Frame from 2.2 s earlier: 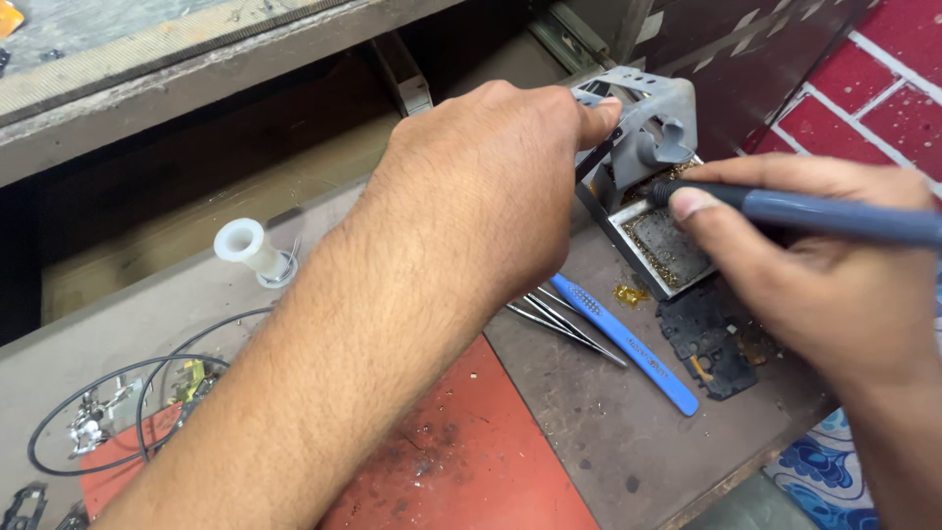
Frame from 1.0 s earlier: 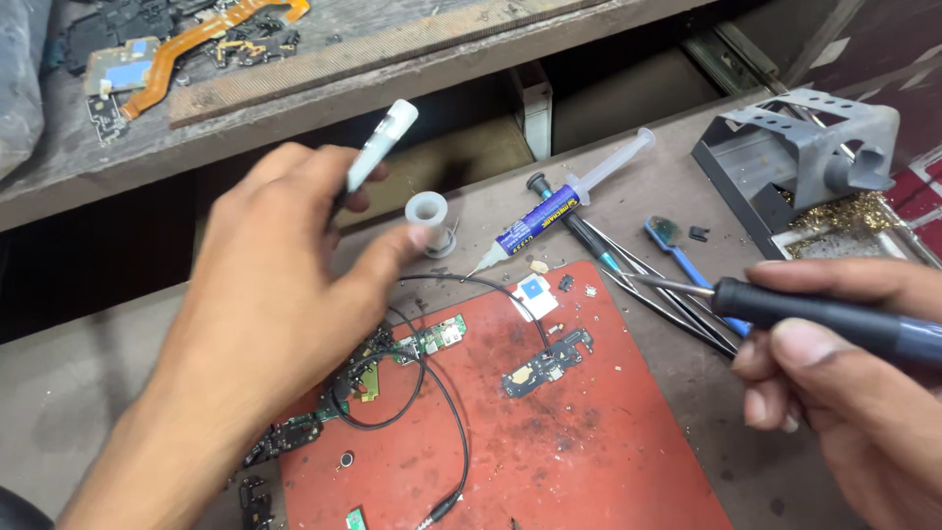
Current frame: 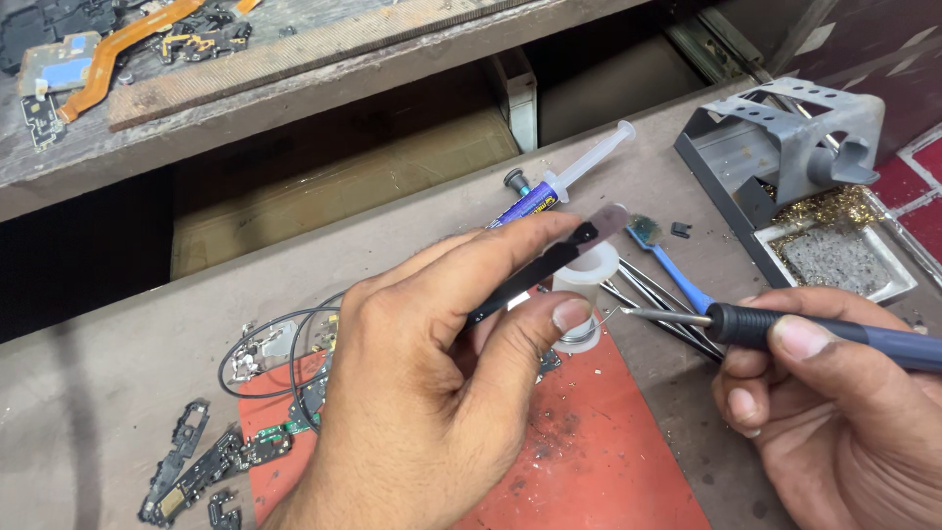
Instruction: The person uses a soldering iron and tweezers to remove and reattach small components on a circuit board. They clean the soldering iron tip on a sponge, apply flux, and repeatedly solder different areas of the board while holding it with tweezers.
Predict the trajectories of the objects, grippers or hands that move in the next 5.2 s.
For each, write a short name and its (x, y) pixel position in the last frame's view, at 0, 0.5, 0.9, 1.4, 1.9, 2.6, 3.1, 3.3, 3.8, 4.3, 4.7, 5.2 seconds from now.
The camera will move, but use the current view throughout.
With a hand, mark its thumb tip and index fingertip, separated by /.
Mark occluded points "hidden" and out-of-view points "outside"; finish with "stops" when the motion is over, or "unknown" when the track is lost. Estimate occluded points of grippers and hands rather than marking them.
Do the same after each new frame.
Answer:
blue and black soldering iron: (824, 336) (817, 339) (816, 338) (811, 339) (809, 339) (790, 346) (725, 390) (720, 395) (720, 401) (719, 402) (719, 403) (713, 435)
black tweezers: (530, 275) (536, 283) (539, 288) (541, 288) (456, 245) (340, 187) (434, 302) (445, 315) stops
white solder wire spool: (580, 294) (582, 296) (579, 300) (576, 300) (491, 240) (385, 233) stops
left hand: (558, 303)/(565, 219) (568, 305)/(572, 226) (567, 306)/(570, 230) (566, 305)/(573, 230) (476, 256)/(484, 172) (355, 226)/(335, 154) (470, 341)/(467, 302) (480, 356)/(475, 326) (482, 350)/(478, 324) (484, 350)/(478, 336) (482, 350)/(479, 333) (465, 345)/(472, 332)
right hand: (803, 335)/(759, 314) (796, 338)/(755, 316) (794, 339)/(753, 317) (793, 341)/(752, 317) (792, 344)/(753, 317) (750, 357)/(735, 311) (663, 387)/(656, 346) (662, 400)/(662, 350) (666, 405)/(665, 357) (663, 406)/(662, 358) (661, 405)/(657, 357) (649, 428)/(650, 384)

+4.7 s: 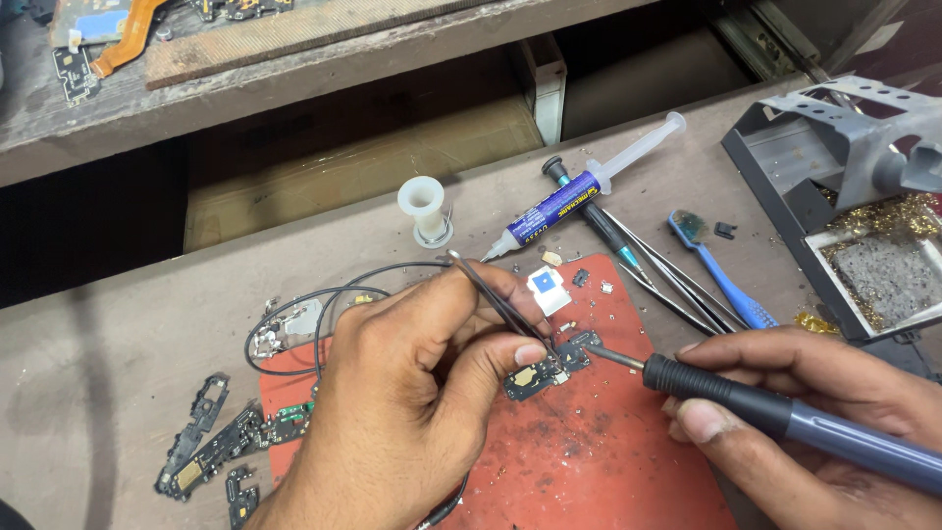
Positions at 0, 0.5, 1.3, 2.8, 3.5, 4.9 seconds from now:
blue and black soldering iron: (762, 409) (755, 442) (740, 460) (734, 452) stops
left hand: (526, 338)/(524, 321) (507, 332)/(515, 319) (501, 335)/(511, 317) (509, 336)/(517, 322) (515, 345)/(523, 327) (514, 342)/(520, 333)
right hand: (699, 408)/(695, 358) (685, 431)/(688, 385) (663, 444)/(660, 400) (659, 447)/(656, 395) (661, 443)/(661, 387) (657, 440)/(658, 387)

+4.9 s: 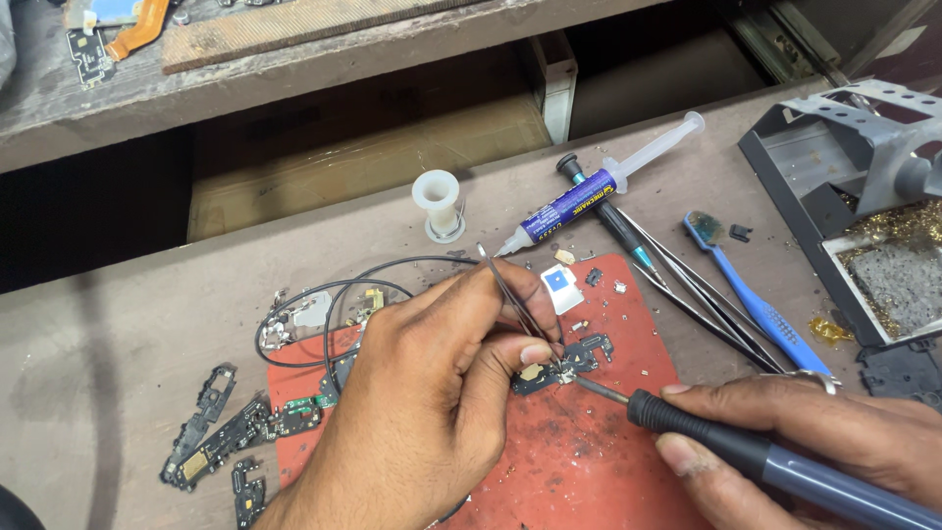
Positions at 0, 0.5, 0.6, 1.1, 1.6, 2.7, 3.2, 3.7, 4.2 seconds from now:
blue and black soldering iron: (745, 453) (744, 452) (748, 453) (750, 449) (756, 449) (822, 426) (835, 426) stops
black tweezers: (517, 302) (516, 304) (519, 304) (519, 306) (519, 307) (510, 298) (491, 304) (458, 315) (458, 315)
flux paste syringe: (599, 185) (599, 185) (599, 185) (599, 185) (599, 185) (599, 185) (657, 152) (544, 221) (520, 279)
left hand: (529, 340)/(536, 331) (530, 342)/(537, 333) (533, 345)/(539, 332) (535, 348)/(539, 332) (535, 349)/(539, 333) (472, 322)/(481, 314) (575, 199)/(614, 149) (540, 254)/outside (523, 304)/(394, 99)
right hand: (669, 443)/(671, 389) (668, 442)/(669, 388) (673, 439)/(674, 385) (673, 436)/(675, 386) (678, 428)/(680, 383) (749, 407)/(744, 366) (763, 405)/(761, 362) (764, 400)/(758, 360) (765, 392)/(761, 352)

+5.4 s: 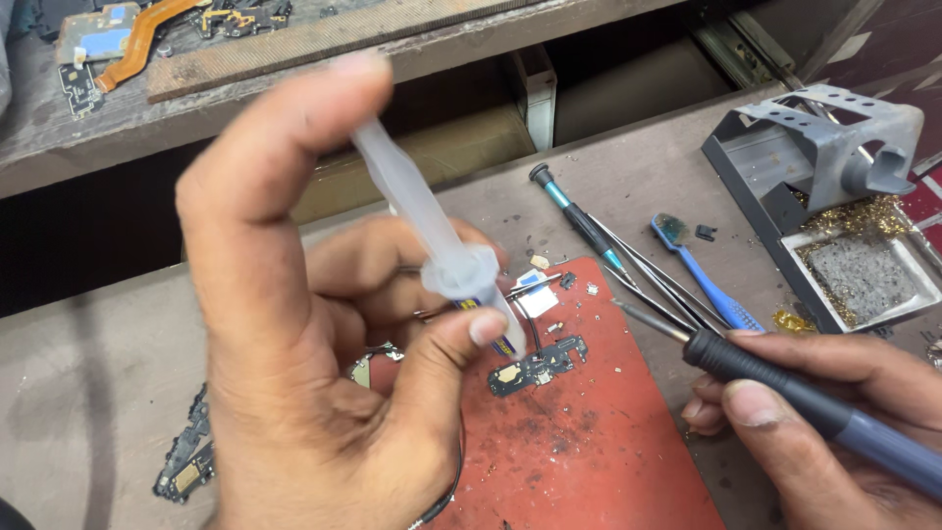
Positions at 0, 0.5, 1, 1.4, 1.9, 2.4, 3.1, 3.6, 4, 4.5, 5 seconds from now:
blue and black soldering iron: (812, 411) (808, 415) (811, 415) (813, 413) (807, 417) (805, 417) (809, 413) (760, 423) (755, 428) stops
black tweezers: (515, 291) (515, 291) (515, 291) (515, 291) (501, 295) (495, 298) (492, 295) (489, 291) (468, 319) (474, 325) (478, 325)
flux paste syringe: (462, 277) (609, 180) (620, 226) (611, 262) stops
left hand: (455, 317)/(332, 110) (578, 186)/(634, 138) (616, 205)/(622, 147) (552, 178)/(617, 156) (467, 302)/(495, 280) (464, 333)/(460, 303) (473, 297)/(454, 271) (506, 346)/(508, 304) (500, 346)/(500, 322) (499, 355)/(493, 348) (497, 353)/(506, 342)
right hand: (748, 383)/(749, 344) (747, 391)/(745, 350) (746, 389)/(742, 348) (746, 388)/(743, 348) (739, 392)/(738, 350) (737, 392)/(735, 351) (744, 387)/(745, 349) (694, 411)/(692, 372) (688, 418)/(684, 377) stops

